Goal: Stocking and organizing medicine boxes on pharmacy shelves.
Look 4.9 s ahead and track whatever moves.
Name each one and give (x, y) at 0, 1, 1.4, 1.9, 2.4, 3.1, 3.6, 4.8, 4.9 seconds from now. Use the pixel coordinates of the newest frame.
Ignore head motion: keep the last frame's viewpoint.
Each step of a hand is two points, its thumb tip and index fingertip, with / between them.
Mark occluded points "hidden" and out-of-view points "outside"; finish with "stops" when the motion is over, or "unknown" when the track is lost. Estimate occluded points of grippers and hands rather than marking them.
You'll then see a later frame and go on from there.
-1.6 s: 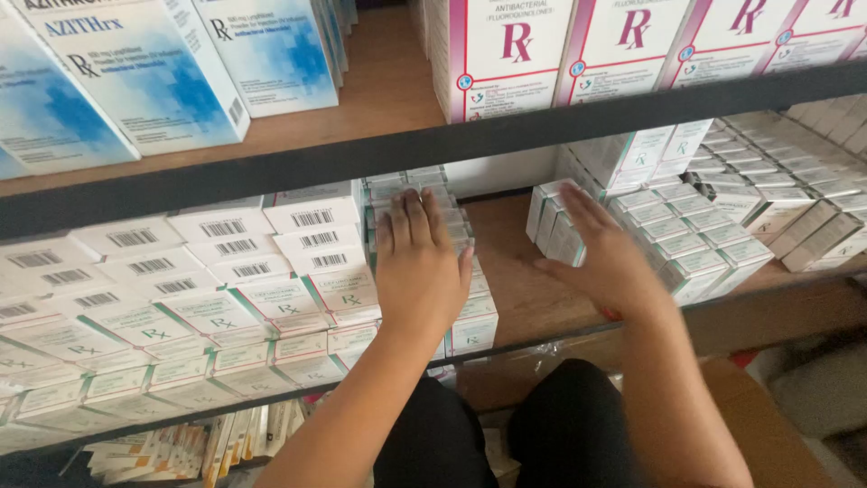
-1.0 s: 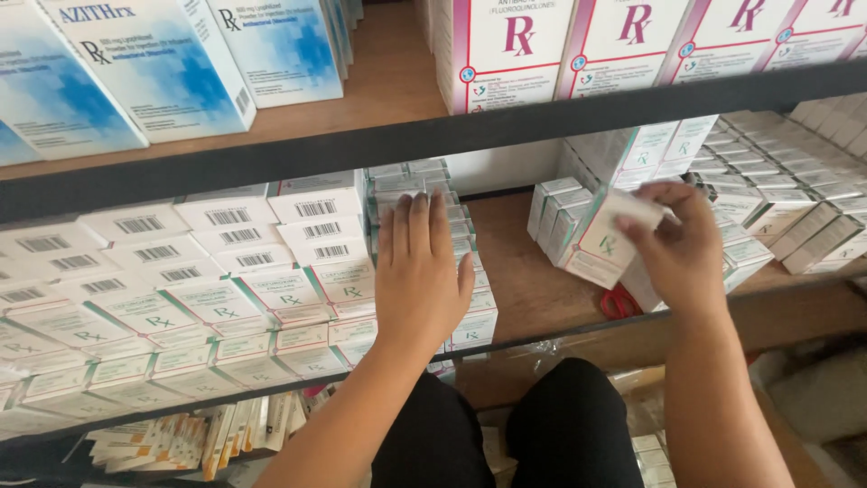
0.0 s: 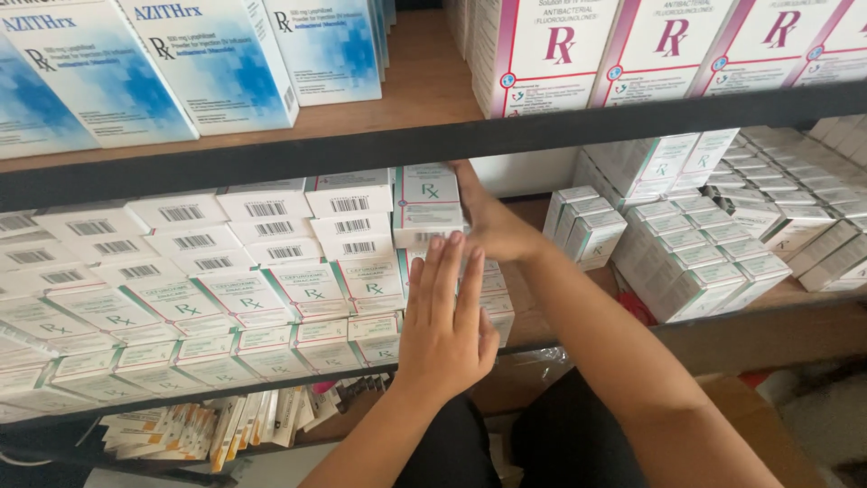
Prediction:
white and green Rx medicine box: (429, 203) (440, 243) stops
white and green Rx medicine box: (600, 239) (592, 248) (604, 221) (448, 194) (428, 224) stops
white and green Rx medicine box: (584, 222) (584, 222) (584, 222) (584, 222) (584, 222) (625, 219) (465, 185) (432, 192) (432, 192)
white and green Rx medicine box: (566, 207) (566, 207) (566, 207) (566, 207) (566, 207) (566, 207) hidden (578, 228) (582, 233)
left hand: (478, 313)/(472, 251) (474, 276)/(463, 217) (471, 287)/(449, 225) (465, 296)/(456, 237) (464, 284)/(465, 226) (462, 281)/(453, 226) (445, 277)/(419, 225) (520, 344)/(520, 298) (520, 342)/(521, 291)
right hand: (443, 248)/(436, 151) (618, 258)/(625, 215) (618, 183)/(625, 165) (461, 150)/(463, 143) (514, 160)/(528, 145) (602, 200)/(615, 158) (490, 123)/(488, 118) (590, 241)/(591, 205) (590, 248)/(585, 215)

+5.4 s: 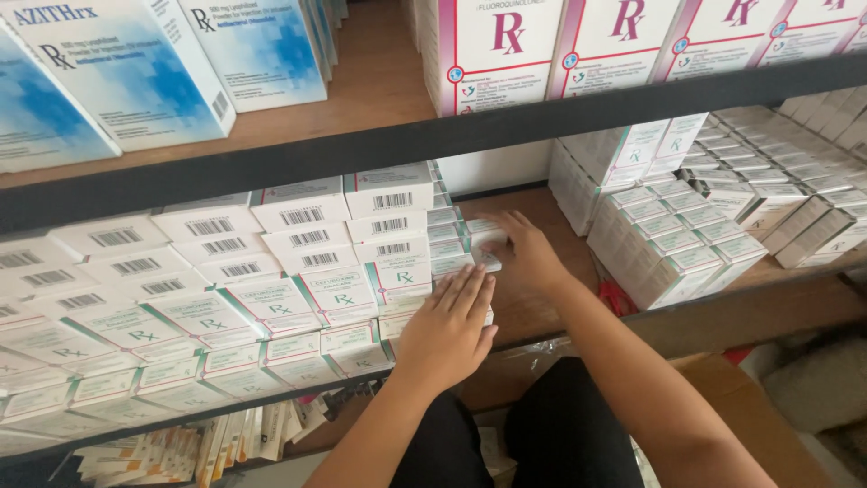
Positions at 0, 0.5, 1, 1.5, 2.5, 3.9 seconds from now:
white and green Rx medicine box: (486, 241) (483, 226) (484, 231) (503, 252) (457, 248) (515, 261)
left hand: (494, 326)/(487, 277) (492, 325)/(487, 276) (494, 327)/(490, 280) (448, 333)/(459, 306) (455, 321)/(454, 303) (516, 304)/(497, 236)
right hand: (490, 246)/(479, 211) (485, 244)/(490, 197) (484, 254)/(494, 222) (508, 270)/(518, 238) (464, 274)/(473, 234) (508, 292)/(513, 268)

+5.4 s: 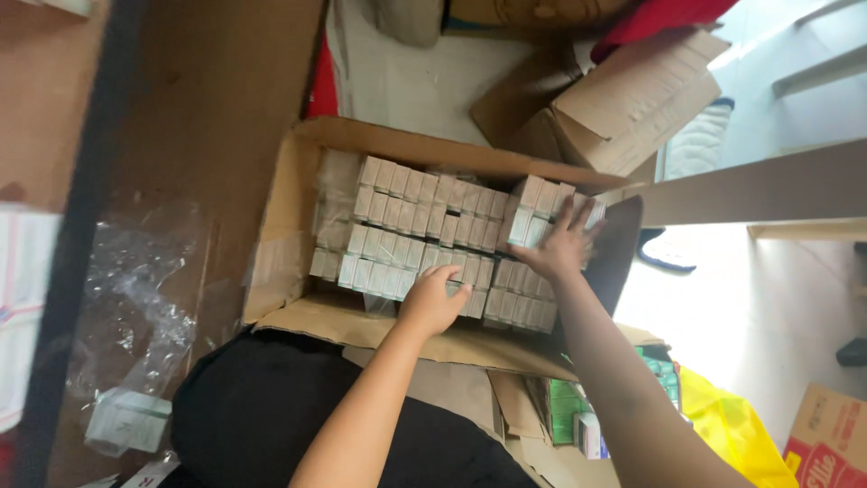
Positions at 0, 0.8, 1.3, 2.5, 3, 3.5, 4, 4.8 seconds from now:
bundle of white and green medicine boxes: (549, 220) (513, 220) (518, 247) (494, 299) (519, 272) (493, 272) (523, 247) (528, 253)
left hand: (468, 286)/(457, 267) (463, 282)/(442, 257) (458, 283)/(427, 246) (492, 410)/(399, 295) (499, 350)/(409, 276) (499, 336)/(413, 280) (503, 315)/(424, 246) (498, 295)/(416, 237)
right hand: (513, 257)/(574, 202) (527, 251)/(549, 234) (529, 282)/(569, 250) (628, 307)/(579, 307) (617, 295)/(589, 256) (538, 299)/(543, 266) (522, 313)/(566, 254) (513, 340)/(604, 267)

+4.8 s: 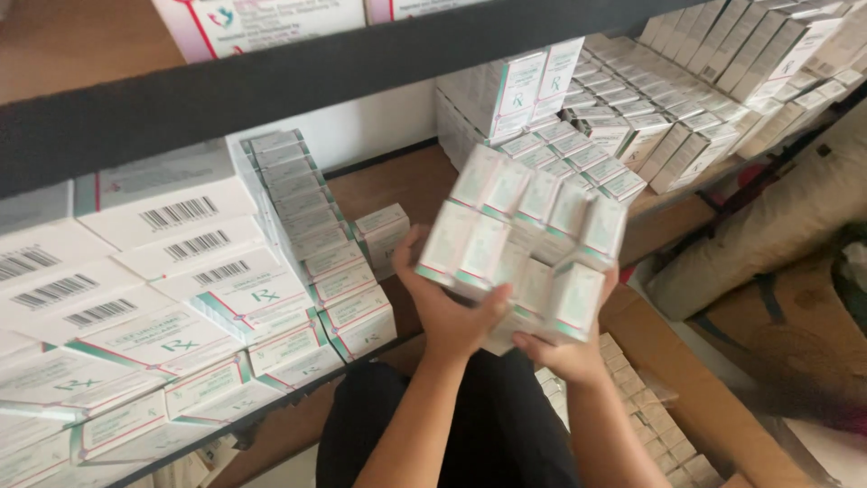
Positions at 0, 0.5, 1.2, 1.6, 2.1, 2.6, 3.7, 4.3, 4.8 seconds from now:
bundle of white and green medicine boxes: (524, 247) (509, 214) (466, 216) (469, 216) (465, 227) stops
red-handled scissors: hidden hidden hidden hidden hidden hidden hidden (546, 231) (566, 223)
left hand: (510, 287)/(419, 230) (495, 268)/(429, 223) (468, 273)/(436, 230) (467, 277)/(445, 248) (481, 294)/(462, 248) (393, 230)/(385, 208) (327, 190)/(331, 173) (338, 205)/(322, 137) (330, 211)/(327, 146)
right hand: (519, 334)/(605, 258) (482, 293)/(597, 251) (512, 292)/(530, 251) (532, 262)/(531, 265) (528, 259)/(532, 263) (538, 243)/(543, 240) (528, 253)/(532, 249) (558, 234)/(554, 225) (588, 230)/(594, 204)

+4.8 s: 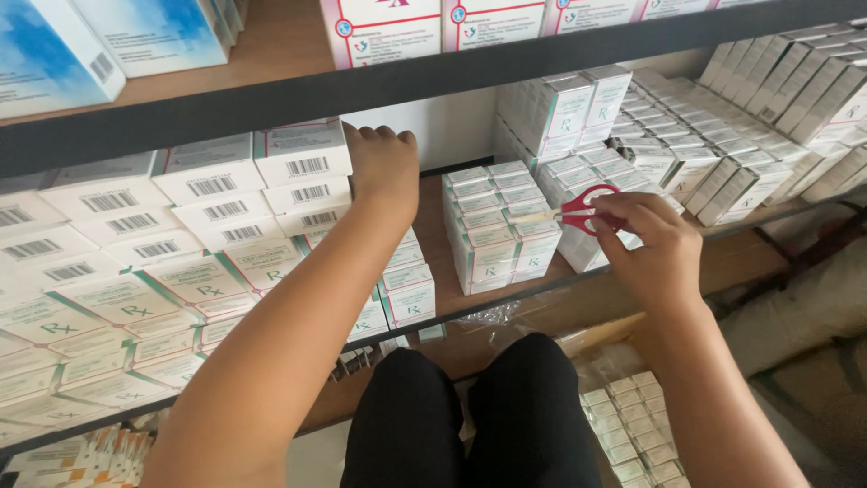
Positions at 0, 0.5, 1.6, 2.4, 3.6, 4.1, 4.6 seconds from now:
red-handled scissors: (580, 211) (561, 239) (575, 249) (554, 257) (515, 262) (519, 265) (511, 273)
clear plastic wrap: hidden hidden hidden (511, 273) (491, 284) stops
left hand: (389, 192)/(393, 141) (534, 299)/(530, 192) (505, 284)/(505, 259) (499, 282)/(502, 264) (491, 295)/(491, 287) stops
right hand: (600, 219)/(604, 195) (576, 249)/(577, 239) (574, 264)/(574, 241) (558, 274)/(557, 243) (512, 264)/(509, 254) (514, 269)/(511, 256) (505, 273)/(505, 269)

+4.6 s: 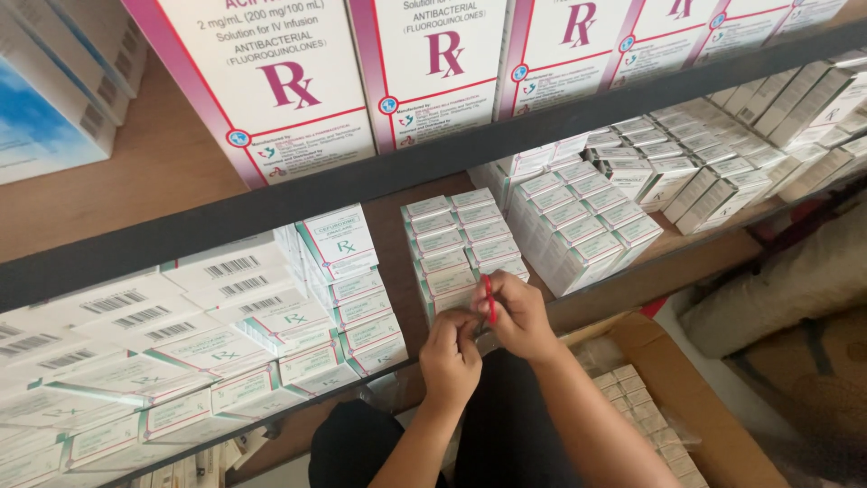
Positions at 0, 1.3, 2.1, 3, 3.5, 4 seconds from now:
red-handled scissors: (488, 304) (490, 313) (483, 315) (476, 303) (476, 290) (606, 290)
clear plastic wrap: (466, 312) (461, 312) (455, 308) (447, 312) (445, 311) (547, 333)
left hand: (469, 321)/(469, 320) (458, 323)/(460, 319) (452, 328)/(456, 325) (449, 334)/(455, 333) (448, 338)/(454, 334) (518, 350)/(519, 322)
right hand: (481, 304)/(482, 299) (482, 310)/(483, 304) (477, 318)/(478, 305) (478, 293)/(476, 297) (472, 293)/(470, 291) (604, 305)/(602, 297)

